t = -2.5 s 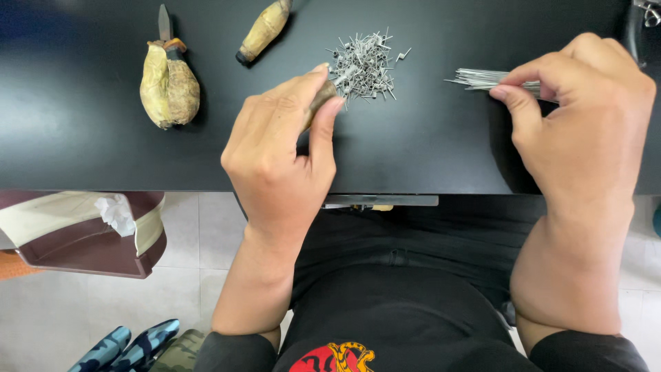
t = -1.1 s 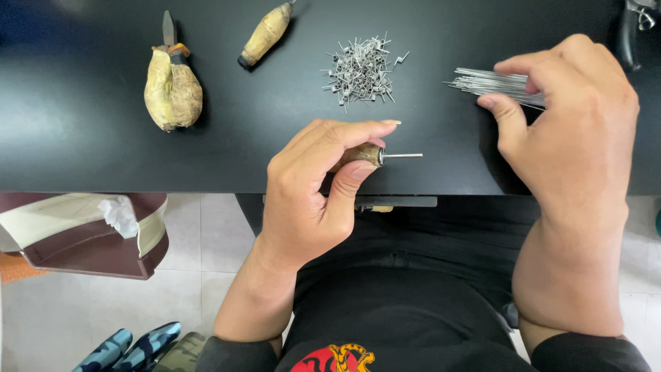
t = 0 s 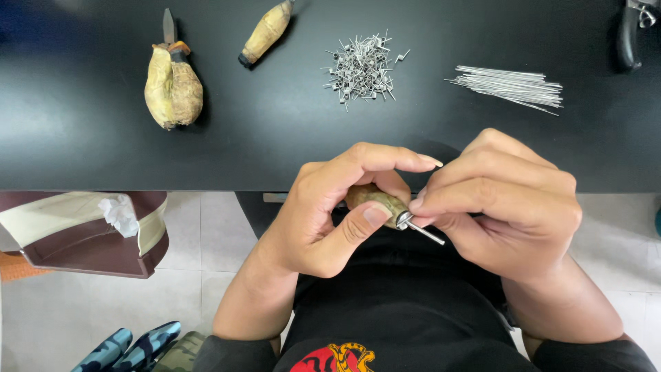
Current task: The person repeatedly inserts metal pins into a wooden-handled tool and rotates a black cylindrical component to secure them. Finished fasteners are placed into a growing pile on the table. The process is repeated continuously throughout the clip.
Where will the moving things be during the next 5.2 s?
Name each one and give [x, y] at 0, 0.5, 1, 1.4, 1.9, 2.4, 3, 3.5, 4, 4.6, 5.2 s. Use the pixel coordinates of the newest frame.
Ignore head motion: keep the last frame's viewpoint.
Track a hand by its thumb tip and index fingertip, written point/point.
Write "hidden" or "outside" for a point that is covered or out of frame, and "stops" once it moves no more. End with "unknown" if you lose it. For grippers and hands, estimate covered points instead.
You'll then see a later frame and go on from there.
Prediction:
wooden-handled winding tool with metal rod: [380, 204] [382, 202] [380, 181] [381, 180] [375, 176] [376, 179] [386, 161] [390, 159] [391, 158] [390, 156] [391, 151]
black cylindrical winding cap: hidden hidden [449, 177] [440, 166] [445, 172] [445, 175] [424, 154] [425, 150] [428, 145] [425, 147] [434, 144]
thin metal wire pin: [412, 210] [409, 205] [403, 137] [403, 140] [395, 139] [398, 146] [407, 191] [398, 169] [398, 163] [399, 160] [407, 146]
left hand: [387, 206]/[423, 165] [389, 212]/[416, 184] [375, 171]/[401, 159] [380, 173]/[400, 157] [374, 170]/[394, 155] [376, 176]/[395, 164] [386, 154]/[392, 147] [379, 134]/[411, 127] [372, 129]/[410, 127] [380, 139]/[405, 133] [387, 146]/[381, 152]
right hand: [413, 191]/[416, 214] [441, 182]/[423, 201] [429, 179]/[435, 162] [457, 151]/[441, 167] [450, 165]/[456, 171] [450, 171]/[458, 172] [446, 138]/[437, 151] [432, 129]/[430, 139] [404, 162]/[439, 126] [445, 132]/[439, 141] [440, 147]/[428, 149]

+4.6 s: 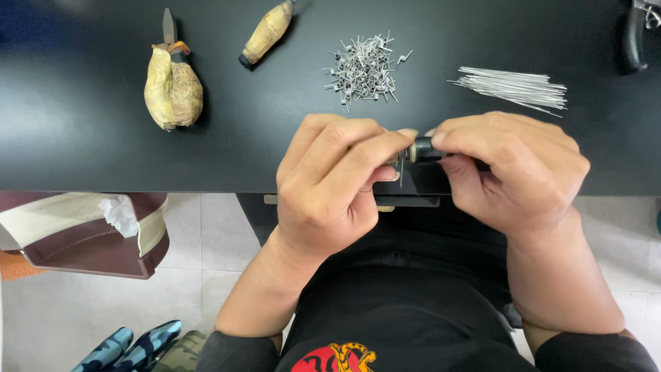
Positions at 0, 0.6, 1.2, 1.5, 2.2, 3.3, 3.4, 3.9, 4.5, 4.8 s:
wooden-handled winding tool with metal rod: [393, 160] [393, 155] [356, 112] [333, 96] [379, 166] [379, 175] [379, 170] [378, 175] [396, 181] [364, 178]
black cylindrical winding cap: [428, 150] [436, 147] [557, 90] [548, 106] [525, 148] [474, 147] [466, 162] [437, 167] [435, 177] [438, 172]
thin metal wire pin: [402, 163] [410, 150] [382, 98] hidden hidden hidden hidden hidden hidden hidden
thin metal wire pin: hidden hidden hidden hidden hidden [401, 129] [398, 127] [397, 138] [415, 155] [406, 201]
left hand: [383, 143]/[408, 137] [389, 149]/[384, 155] [367, 113]/[361, 98] [348, 90]/[339, 81] [386, 162]/[414, 127] [370, 154]/[400, 148] [373, 157]/[400, 142] [378, 168]/[399, 152] [389, 179]/[389, 179] [387, 168]/[418, 152]
right hand: [448, 135]/[442, 144] [444, 150]/[431, 152] [521, 95]/[524, 78] [496, 87]/[508, 99] [462, 124]/[469, 135] [459, 160]/[467, 132] [440, 177]/[461, 148] [453, 148]/[439, 168] [442, 183]/[440, 154] [426, 207]/[434, 129]

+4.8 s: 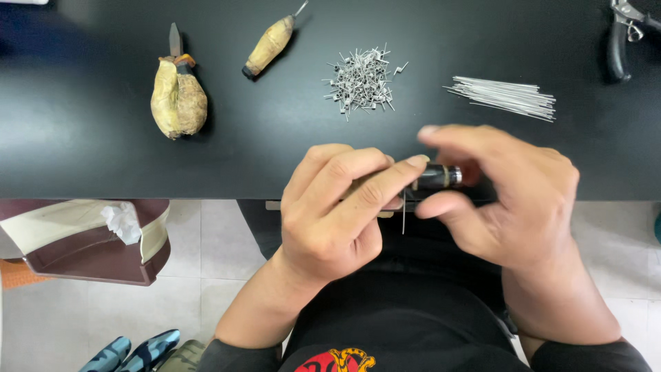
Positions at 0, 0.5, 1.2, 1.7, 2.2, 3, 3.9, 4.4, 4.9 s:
wooden-handled winding tool with metal rod: [364, 183] [366, 176] [390, 176] [382, 169] [362, 150] [332, 117] [379, 208] [382, 189] [381, 180]
black cylindrical winding cap: [435, 177] [432, 169] [427, 165] [426, 159] [443, 135] hidden hidden [492, 151] [433, 171]
thin metal wire pin: [404, 205] [404, 191] [404, 180] [401, 167] [390, 142] hidden hidden hidden hidden
thin metal wire pin: hidden hidden hidden hidden hidden hidden [412, 216] [412, 147] [400, 144]
left hand: [386, 173]/[415, 158] [370, 157]/[415, 155] [385, 166]/[402, 159] [376, 154]/[388, 155] [373, 149]/[358, 121] [333, 113]/[345, 87] [389, 214]/[424, 168] [379, 183]/[408, 162] [382, 175]/[400, 157]
right hand: [423, 211]/[430, 136] [444, 177]/[425, 154] [444, 161]/[438, 154] [416, 160]/[423, 150] [447, 139]/[420, 123] [492, 85]/[507, 93] [419, 189]/[417, 217] [477, 164]/[471, 131] [452, 151]/[433, 170]

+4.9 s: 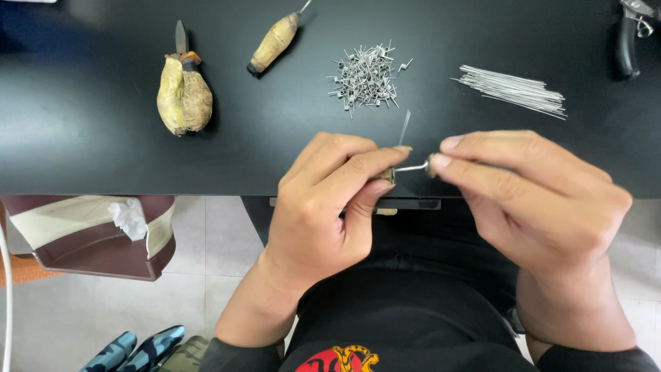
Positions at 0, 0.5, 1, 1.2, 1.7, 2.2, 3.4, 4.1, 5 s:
wooden-handled winding tool with metal rod: [383, 176] [392, 180] [396, 177] [398, 176] [397, 177] [394, 173] [339, 104] [368, 160] [389, 195]
black cylindrical winding cap: [435, 166] [427, 171] [428, 166] [432, 167] [433, 166] [433, 163] hidden [550, 138] [484, 147]
thin metal wire pin: [402, 139] [414, 211] [405, 190] [407, 164] [408, 162] [410, 162] hidden hidden hidden
thin metal wire pin: hidden hidden hidden hidden hidden hidden hidden [484, 122] [420, 192]
left hand: [384, 170]/[403, 153] [389, 173]/[398, 167] [386, 150]/[417, 147] [387, 164]/[400, 165] [383, 154]/[398, 164] [383, 153]/[403, 156] [360, 106]/[345, 97] [371, 156]/[393, 122] [397, 209]/[425, 176]
right hand: [455, 147]/[435, 166] [448, 154]/[440, 167] [445, 151]/[442, 162] [455, 169]/[448, 170] [454, 165]/[444, 169] [453, 164]/[444, 168] [497, 88]/[507, 83] [491, 113]/[502, 123] [440, 177]/[443, 186]

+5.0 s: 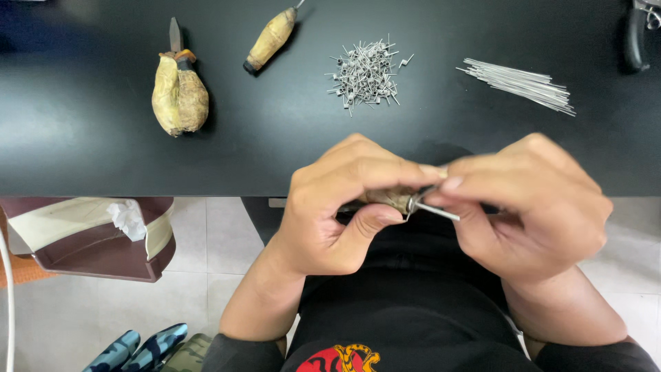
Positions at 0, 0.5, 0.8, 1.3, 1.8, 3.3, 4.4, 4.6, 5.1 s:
wooden-handled winding tool with metal rod: [390, 197] [384, 164] [394, 178] [407, 182] [399, 177] [401, 164] [334, 121] [340, 137] [364, 151]
black cylindrical winding cap: [488, 145] [450, 151] [425, 175] [439, 171] [434, 165] [435, 159] hidden hidden [570, 80]
thin metal wire pin: [422, 193] [400, 126] [415, 154] [418, 178] [412, 169] [416, 159] hidden hidden hidden
left hand: [398, 212]/[428, 177] [383, 161]/[402, 139] [396, 178]/[413, 163] [389, 155]/[425, 152] [388, 155]/[409, 155] [395, 158]/[396, 175] [338, 118]/[351, 93] [350, 135]/[361, 108] [368, 152]/[390, 130]
right hand: [443, 177]/[446, 186] [447, 146]/[456, 147] [436, 179]/[433, 176] [464, 169]/[462, 179] [457, 163]/[450, 171] [450, 152]/[443, 176] [519, 76]/[528, 79] [493, 94]/[522, 61] [525, 64]/[537, 75]

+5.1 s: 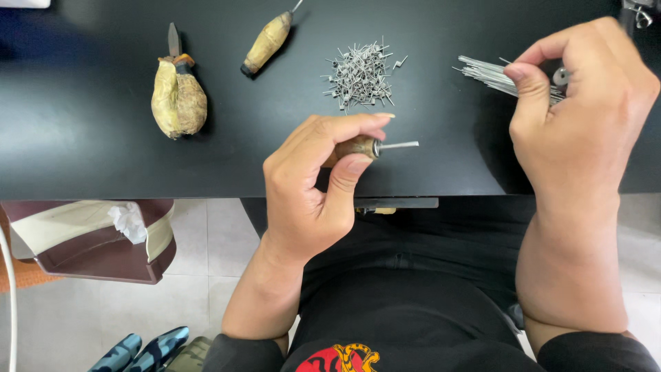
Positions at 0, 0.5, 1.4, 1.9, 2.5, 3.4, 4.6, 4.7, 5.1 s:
wooden-handled winding tool with metal rod: [357, 149] [385, 201] [376, 180] [381, 170] [388, 187] [370, 182] [391, 174] [388, 169] [372, 155]
black cylindrical winding cap: [561, 77] [535, 97] [482, 136] [444, 159] [428, 180] [436, 177] [432, 158] [431, 158] [434, 143]
thin metal wire pin: [512, 64] [416, 210] [409, 138] [397, 136] [412, 216] hidden hidden [406, 167] [403, 148]
left hand: [361, 150]/[383, 128] [393, 205]/[425, 164] [376, 171]/[402, 157] [381, 165]/[400, 147] [394, 190]/[394, 170] [390, 163]/[427, 157] [378, 149]/[411, 143] [388, 158]/[396, 155] [388, 159]/[367, 142]
right hand: [517, 62]/[529, 73] [423, 186]/[428, 200] [471, 154]/[457, 122] [445, 148]/[442, 155] [447, 163]/[444, 177] [466, 176]/[436, 176] [414, 173]/[429, 131] [423, 155]/[428, 145] [424, 146]/[407, 118]

